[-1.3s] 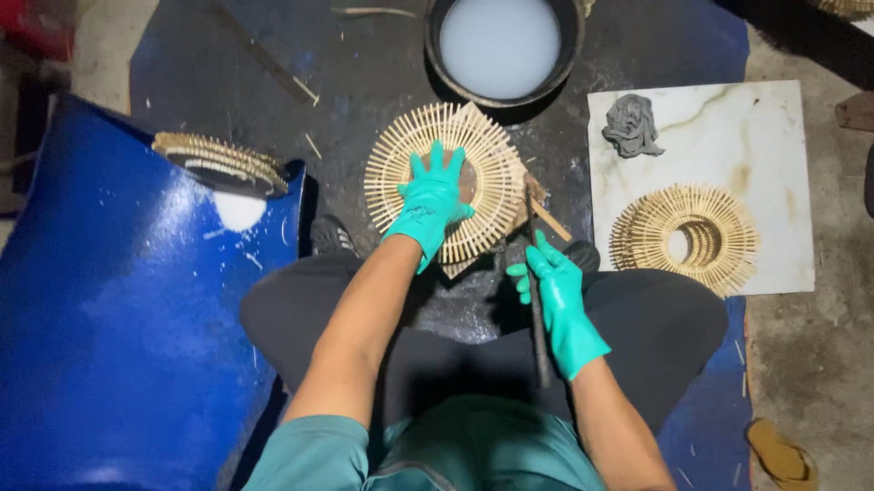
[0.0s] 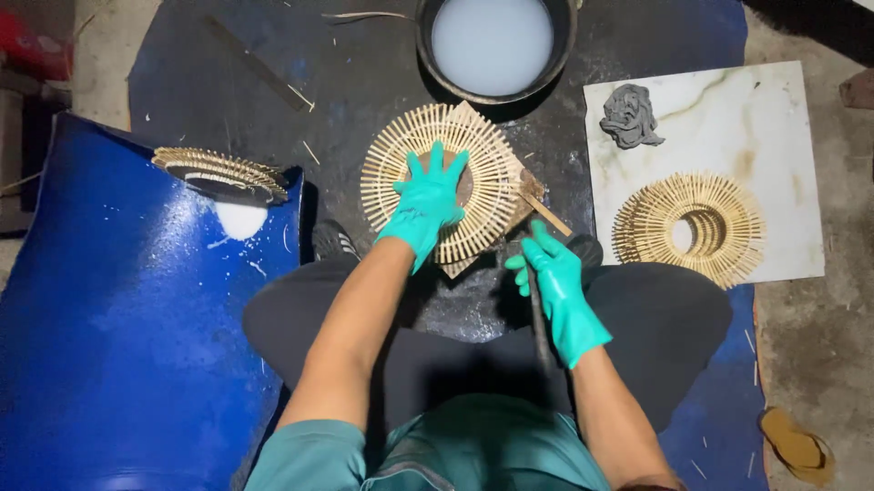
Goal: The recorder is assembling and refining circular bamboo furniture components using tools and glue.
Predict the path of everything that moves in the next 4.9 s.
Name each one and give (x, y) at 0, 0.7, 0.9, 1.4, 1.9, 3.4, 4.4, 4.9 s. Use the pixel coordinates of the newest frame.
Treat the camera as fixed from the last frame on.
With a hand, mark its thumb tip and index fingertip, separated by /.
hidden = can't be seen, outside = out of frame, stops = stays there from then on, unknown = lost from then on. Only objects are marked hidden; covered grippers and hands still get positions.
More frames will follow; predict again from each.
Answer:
long dark metal blade: (535, 293) (547, 282) (547, 288) (543, 303) (532, 309) (530, 301) (553, 275) (554, 272)
left hand: (459, 222)/(465, 160) (457, 227)/(432, 177) (461, 222)/(429, 177) (464, 217)/(427, 178) (466, 218)/(430, 178) (457, 221)/(433, 177) (480, 221)/(427, 172) (480, 213)/(430, 165)
right hand: (533, 243)/(538, 224) (537, 247)/(538, 227) (536, 253)/(542, 233) (526, 273)/(530, 261) (528, 192)/(523, 194) (511, 306)/(520, 261) (547, 253)/(544, 234) (552, 251)/(556, 228)

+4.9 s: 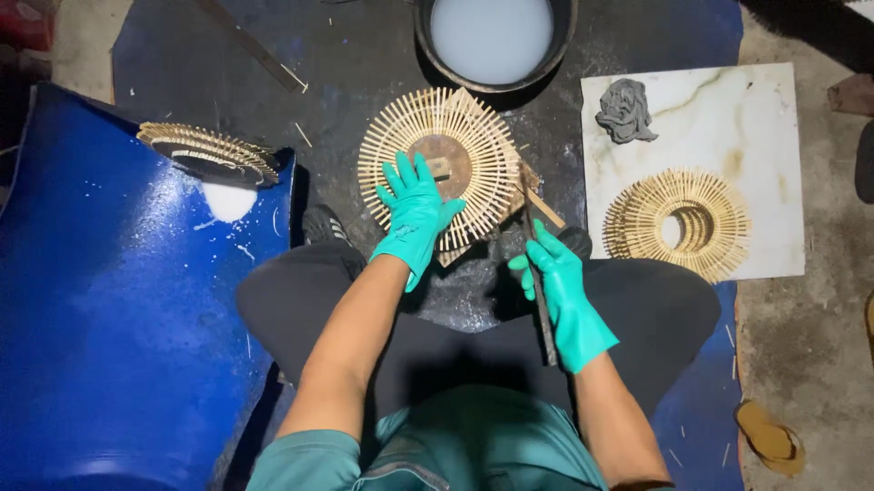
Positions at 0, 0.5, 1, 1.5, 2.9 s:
round spoked bamboo frame with wooden hub: (437, 168) (436, 169) (443, 167) (440, 172) (462, 166)
left hand: (464, 206)/(414, 156) (464, 205)/(411, 157) (460, 210)/(420, 153) (457, 207)/(418, 156) (467, 211)/(438, 171)

